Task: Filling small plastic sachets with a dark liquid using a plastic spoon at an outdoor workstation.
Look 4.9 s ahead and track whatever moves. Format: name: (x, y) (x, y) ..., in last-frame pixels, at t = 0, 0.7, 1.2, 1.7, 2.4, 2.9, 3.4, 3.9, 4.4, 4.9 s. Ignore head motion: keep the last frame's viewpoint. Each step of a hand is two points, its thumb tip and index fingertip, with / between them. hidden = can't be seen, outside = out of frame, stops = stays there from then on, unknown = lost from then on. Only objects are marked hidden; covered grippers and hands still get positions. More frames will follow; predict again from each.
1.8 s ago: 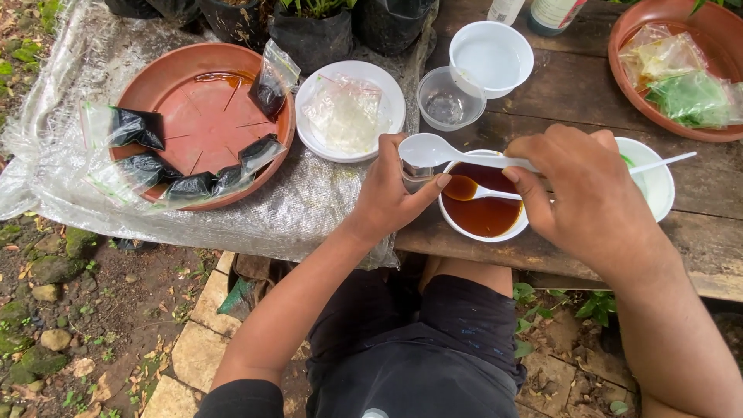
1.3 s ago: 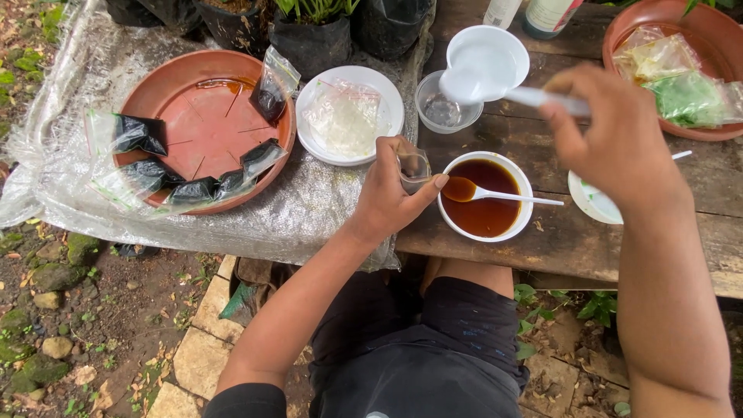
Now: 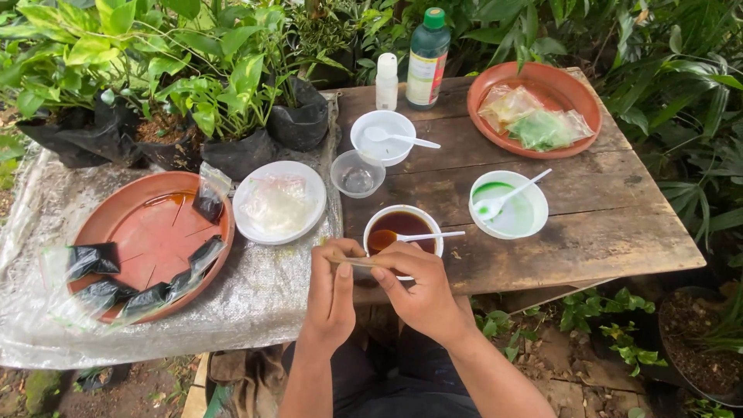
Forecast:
small sachet filled with dark liquid: (358, 262) (358, 281) (317, 308) (139, 223) (173, 187) (180, 186) stops
small clear brown-tinted sachet: (519, 104) (519, 104) (519, 104) (519, 104) (519, 104) (519, 104) (519, 104) (525, 98) (497, 91) (350, 240)
left hand: (346, 265)/(351, 267) (351, 280)/(357, 278) (308, 305)/(318, 301) (132, 216)/(133, 216) (160, 165)/(165, 172) (157, 161)/(138, 141) (310, 261)/(296, 254) (311, 257)/(302, 252) (312, 257)/(302, 253) (383, 252)/(331, 220)
right hand: (372, 270)/(361, 267) (374, 282)/(367, 285) (319, 306)/(321, 313) (504, 262)/(495, 265) (523, 242)/(524, 239) (545, 253)/(530, 255) (547, 107)/(566, 83) (556, 99)/(554, 75) (528, 76)/(531, 46) (374, 243)/(372, 217)

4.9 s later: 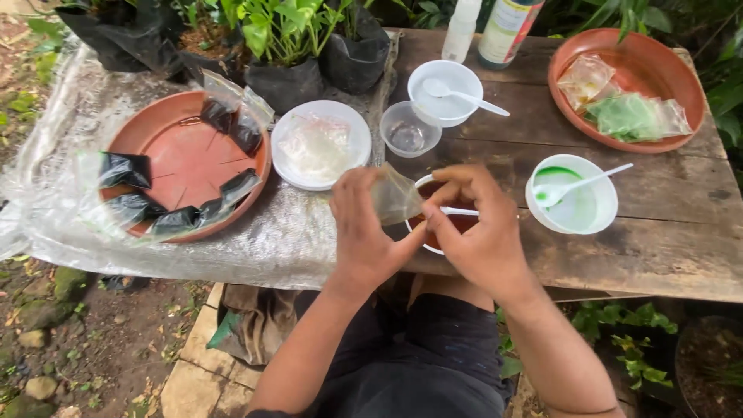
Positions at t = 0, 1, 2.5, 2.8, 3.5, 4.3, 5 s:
brown-stained white plastic spoon: (459, 211) (455, 210) (473, 211) (476, 214) (479, 216) (457, 216) (490, 215)
small clear brown-tinted sachet: (396, 197) (377, 208) (394, 204) (395, 206) stops
left hand: (432, 217)/(384, 171) (409, 223)/(371, 190) (421, 222)/(394, 186) (421, 224)/(394, 188) (424, 224)/(397, 192) (428, 229)/(399, 196) (425, 230)/(398, 194)
right hand: (429, 206)/(434, 176) (481, 215)/(487, 200) (502, 206)/(493, 206) (511, 205)/(498, 207) (520, 207)/(506, 207) (487, 218)/(476, 214) (529, 213)/(518, 212)

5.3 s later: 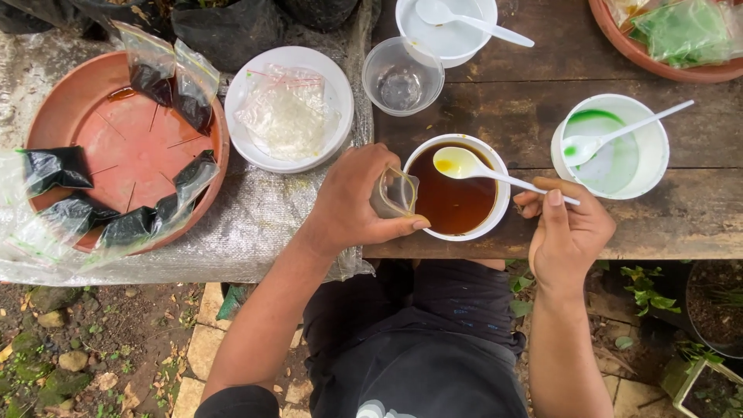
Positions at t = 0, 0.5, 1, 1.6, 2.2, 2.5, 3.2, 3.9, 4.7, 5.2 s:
brown-stained white plastic spoon: (504, 178) (495, 190) (494, 214) (500, 205) (486, 194) (466, 217) (518, 186) (500, 187) (493, 194) (491, 200)
right hand: (551, 187)/(536, 181) (543, 190)/(527, 187) (546, 205)/(527, 212) (557, 202)/(539, 200) (556, 209)/(535, 197) (521, 249)/(498, 237) (580, 198)/(557, 194) (557, 194)/(536, 191) (547, 195)/(528, 193) (543, 198)/(524, 195)

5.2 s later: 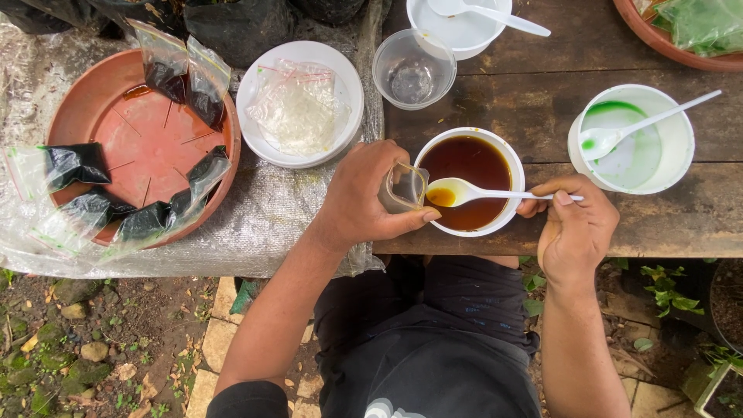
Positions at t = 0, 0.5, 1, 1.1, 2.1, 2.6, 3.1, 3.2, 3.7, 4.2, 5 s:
brown-stained white plastic spoon: (503, 194) (500, 203) (504, 205) (504, 204) (467, 200) (534, 165) (511, 170) (512, 170) (508, 169) (501, 186) (506, 202)
right hand: (557, 192)/(537, 189) (555, 196)/(533, 194) (563, 199)/(539, 197) (564, 199)/(540, 197) (527, 216)/(489, 208) (615, 169)/(592, 166) (569, 179)/(544, 170) (568, 178)/(543, 169) (558, 175)/(531, 170) (556, 183)/(528, 178) (562, 195)/(533, 195)

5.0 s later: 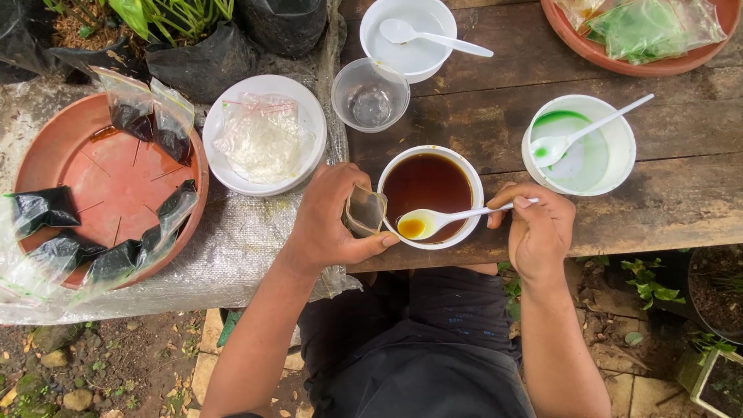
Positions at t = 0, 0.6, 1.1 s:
brown-stained white plastic spoon: (467, 214) (480, 194) (436, 210)
right hand: (516, 203)/(492, 206) (544, 193)/(519, 192) (505, 225)/(475, 215)

